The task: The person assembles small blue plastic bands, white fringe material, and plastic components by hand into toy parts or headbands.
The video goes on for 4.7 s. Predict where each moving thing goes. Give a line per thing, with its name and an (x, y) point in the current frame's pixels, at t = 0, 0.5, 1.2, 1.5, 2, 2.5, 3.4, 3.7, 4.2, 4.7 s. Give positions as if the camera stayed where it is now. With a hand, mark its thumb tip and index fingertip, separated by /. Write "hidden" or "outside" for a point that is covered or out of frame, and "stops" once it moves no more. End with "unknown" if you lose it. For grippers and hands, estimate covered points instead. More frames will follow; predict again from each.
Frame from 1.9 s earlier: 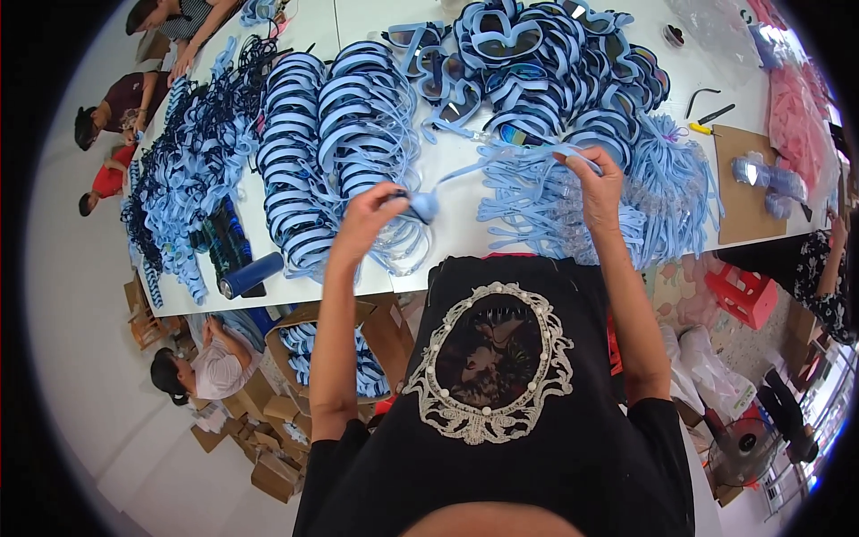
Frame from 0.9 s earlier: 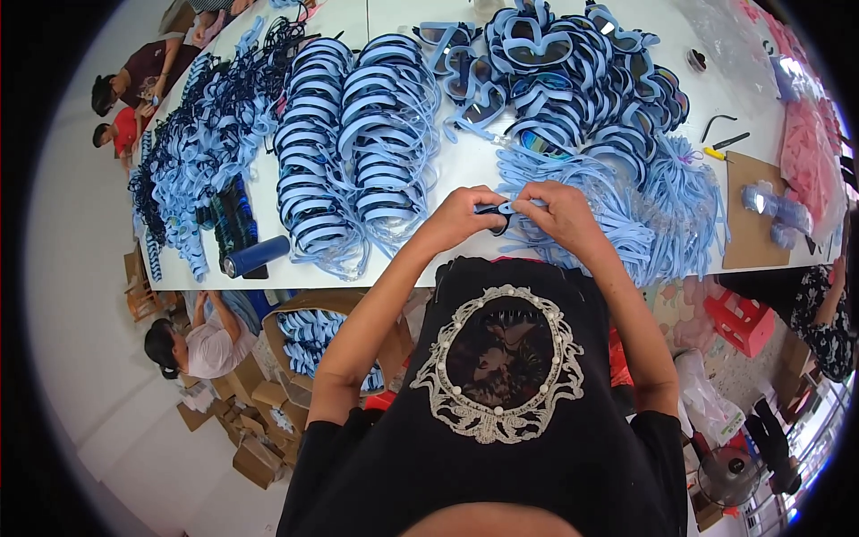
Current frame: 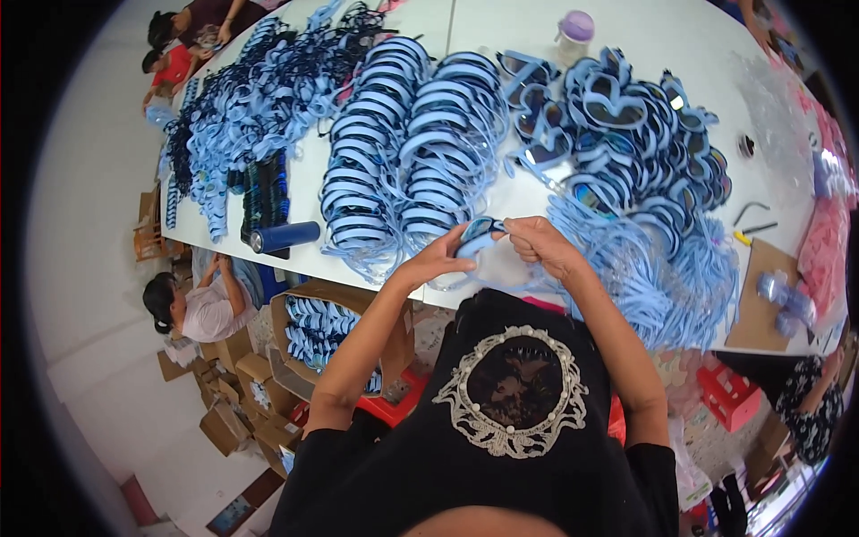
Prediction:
light blue goggles with dark lens: (478, 235) (436, 152) (444, 109) (445, 119) (459, 125) (459, 125) (459, 125) hidden hidden hidden
light blue goggles with dark lens: (548, 148) (548, 148) (548, 148) (548, 148) (548, 148) (531, 134) (578, 224) (572, 237) (542, 288) (527, 299)
light blue strap: (517, 275) (445, 211) (450, 162) (445, 169) hidden hidden hidden hidden hidden hidden
light blue strap: hidden hidden hidden hidden hidden hidden (607, 225) (594, 240) (555, 282) (543, 291)
left hand: (476, 259)/(480, 224) (406, 174)/(401, 164) (417, 122)/(418, 99) (414, 131)/(419, 106) (568, 170)/(568, 139) (540, 145)/(537, 126) (555, 241)/(556, 235) (553, 250)/(551, 241) (535, 279)/(547, 272) (535, 288)/(539, 290)
right hand: (506, 219)/(497, 238) (476, 165)/(486, 168) (472, 132)/(488, 94) (466, 138)/(481, 96) (548, 266)/(542, 258) (600, 289)/(597, 278) (608, 219)/(608, 210) (592, 245)/(596, 228) (555, 282)/(558, 270) (544, 290)/(543, 283)

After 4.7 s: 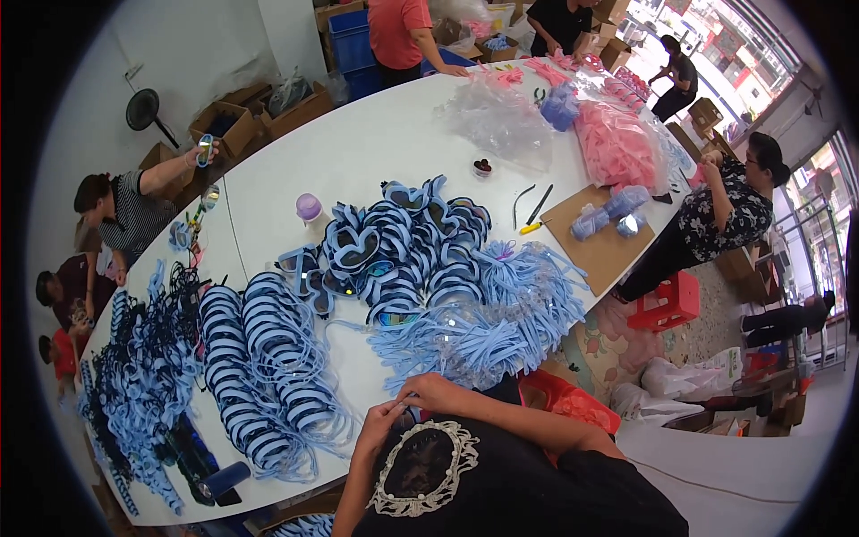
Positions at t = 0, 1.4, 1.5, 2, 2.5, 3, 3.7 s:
light blue goggles with dark lens: (404, 416) (325, 401) (327, 406) (265, 406) (342, 395) (381, 375) (408, 389)
light blue strap: (407, 403) (373, 406) (374, 405) (369, 370) (407, 341) (391, 366) (410, 368)
left hand: (403, 405)/(410, 404) (290, 370)/(301, 356) (285, 374)/(298, 365) (226, 396)/(236, 398) (321, 386)/(331, 389) (386, 377)/(383, 363) (404, 384)/(400, 387)
right hand: (405, 402)/(402, 398) (375, 409)/(372, 404) (376, 408)/(371, 403) (433, 356)/(427, 347) (446, 307)/(442, 311) (393, 363)/(398, 357) (396, 357)/(416, 363)

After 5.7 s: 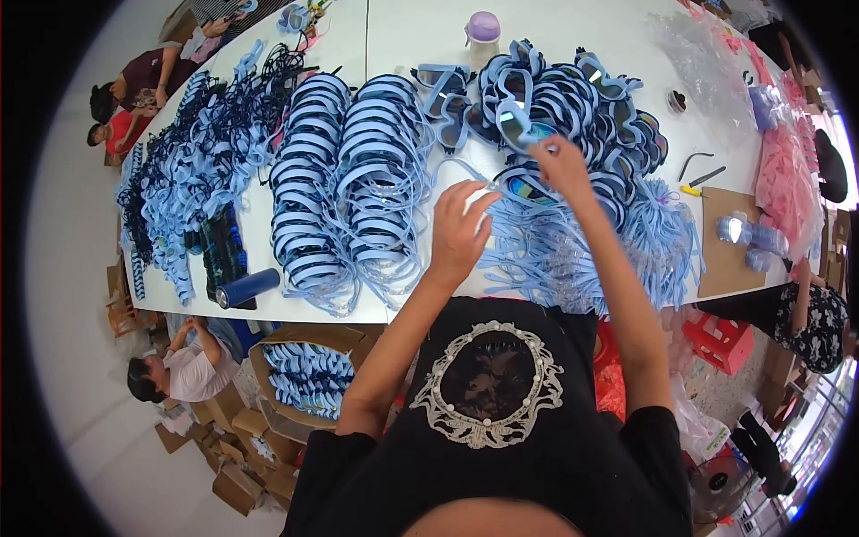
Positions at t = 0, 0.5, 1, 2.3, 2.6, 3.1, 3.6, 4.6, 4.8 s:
light blue goggles with dark lens: (521, 129) (444, 234) (453, 248) (473, 291) (478, 282) (429, 246) (411, 269) (420, 268) (448, 255)
light blue strap: hidden hidden (504, 213) (480, 275) (497, 260) (469, 269) (468, 278) (524, 238) (483, 240)
left hand: (481, 216)/(487, 193) (455, 249)/(452, 237) (460, 251)/(457, 236) (480, 281)/(478, 281) (482, 262)/(482, 264) (400, 216)/(422, 202) (388, 223)/(408, 210) (419, 251)/(424, 241) (458, 247)/(459, 234)
right hand: (536, 143)/(539, 148) (514, 231)/(516, 219) (502, 221)/(503, 220) (475, 259)/(487, 265) (493, 252)/(499, 267) (470, 273)/(465, 272) (471, 279)/(467, 276) (572, 215)/(569, 216) (486, 242)/(483, 234)

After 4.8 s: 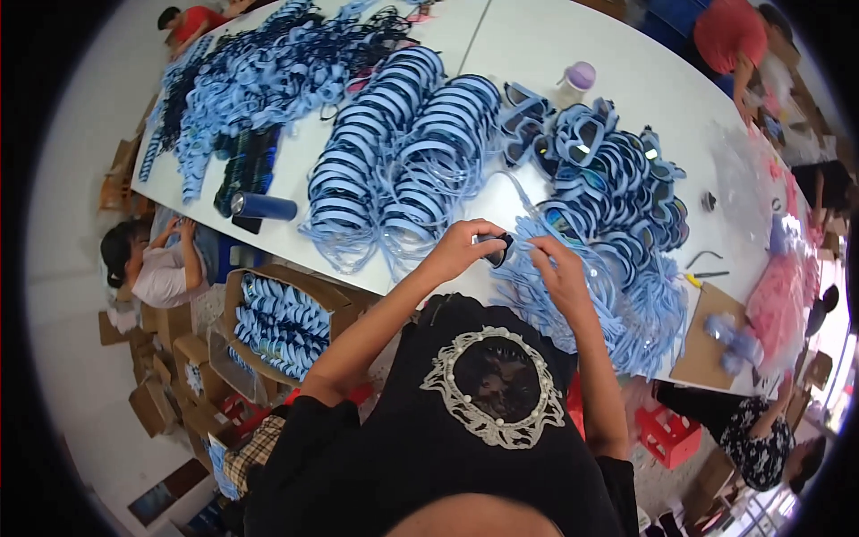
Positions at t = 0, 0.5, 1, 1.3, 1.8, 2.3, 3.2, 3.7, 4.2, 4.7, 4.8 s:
light blue goggles with dark lens: (498, 248) (505, 278) (494, 293) (466, 281) (435, 157) (441, 156) (454, 156) stops
light blue goggles with dark lens: (581, 133) (581, 133) (581, 133) (581, 133) (581, 133) (581, 133) (596, 151) (570, 193) (502, 271) (483, 256) (481, 259)
light blue strap: (529, 250) (524, 276) (501, 292) (479, 291) (428, 213) (426, 208) hidden hidden hidden hidden hidden
left hand: (502, 248)/(505, 239) (511, 278)/(516, 267) (497, 295)/(492, 291) (462, 244)/(476, 246) (401, 183)/(402, 161) (401, 175)/(401, 152) (447, 203)/(454, 194) (498, 211)/(504, 202) (515, 254)/(496, 261) (479, 247)/(481, 234) (476, 250)/(483, 239)
right hand: (532, 252)/(531, 244) (522, 278)/(536, 277) (506, 267)/(512, 279) (490, 264)/(501, 291) (469, 171)/(458, 176) (469, 181)/(472, 157) (582, 178)/(589, 172) (562, 211)/(565, 205) (465, 293)/(465, 288) (520, 282)/(518, 275) (522, 286)/(526, 279)

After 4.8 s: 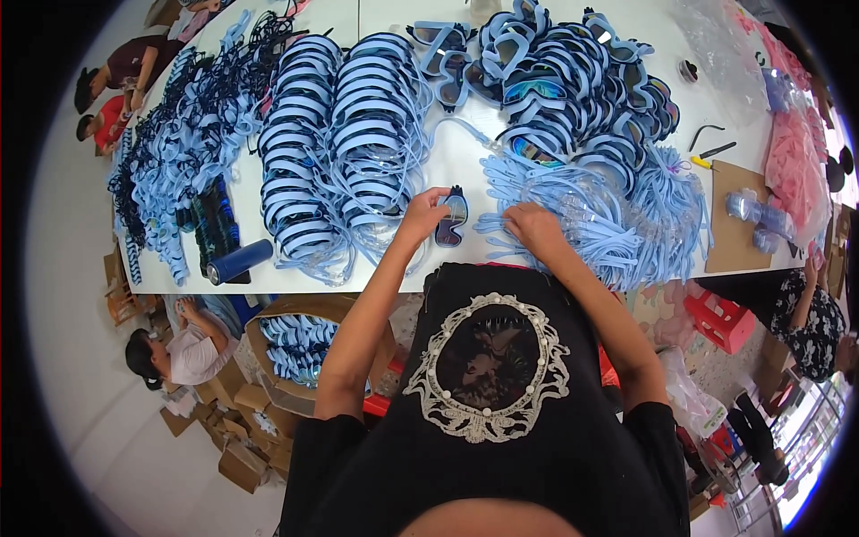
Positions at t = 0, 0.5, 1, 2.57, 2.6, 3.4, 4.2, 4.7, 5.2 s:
light blue goggles with dark lens: (452, 217) (449, 231) (468, 231) (430, 222) (431, 222) (345, 213) (473, 247) (481, 247) (385, 170)
light blue strap: (505, 222) (488, 221) (487, 228) (491, 240) (492, 242) (505, 197) (490, 232) (490, 257) (395, 226)
left hand: (446, 209)/(449, 193) (453, 223)/(452, 218) (473, 234)/(472, 225) (395, 178)/(414, 174) (398, 178)/(417, 175) (299, 191)/(313, 188) (483, 240)/(481, 237) (480, 230)/(489, 240) (355, 185)/(359, 169)
right hand: (508, 226)/(510, 218) (492, 222)/(496, 215) (488, 228)/(494, 223) (493, 247)/(487, 241) (495, 247)/(490, 242) (614, 201)/(609, 195) (494, 234)/(506, 230) (491, 202)/(500, 227) (427, 166)/(419, 174)

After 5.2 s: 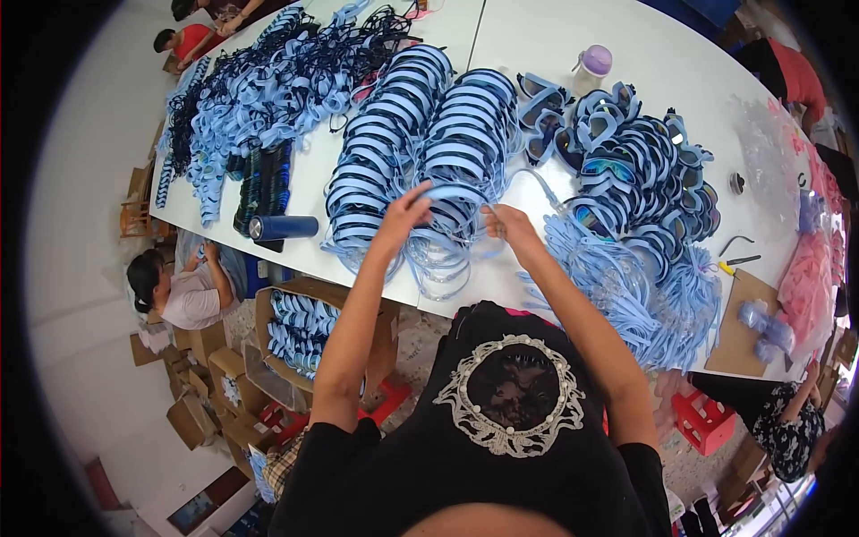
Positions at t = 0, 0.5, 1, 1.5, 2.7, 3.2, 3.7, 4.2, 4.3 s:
light blue goggles with dark lens: (454, 195) (439, 194) (436, 187) stops
light blue goggles with dark lens: (577, 138) (576, 142) (555, 175) (523, 241) (521, 258) (534, 266) (547, 277) (531, 246) (526, 242)
light blue strap: hidden hidden hidden hidden (540, 247) (546, 261) (554, 264) (553, 268) (544, 270)
left hand: (426, 199)/(432, 186) (408, 202)/(405, 172) (489, 198)/(493, 182) (541, 243)/(530, 213) (516, 244)/(520, 244) (540, 273)/(540, 261) (559, 283)/(553, 276) (518, 223)/(514, 212) (514, 213)/(529, 216)
right hand: (495, 204)/(484, 209) (572, 157)/(584, 147) (553, 209)/(558, 197) (480, 272)/(470, 261) (547, 252)/(541, 242) (553, 261)/(550, 253) (551, 251)/(563, 266) (544, 268)/(539, 279) (539, 271)/(531, 273)

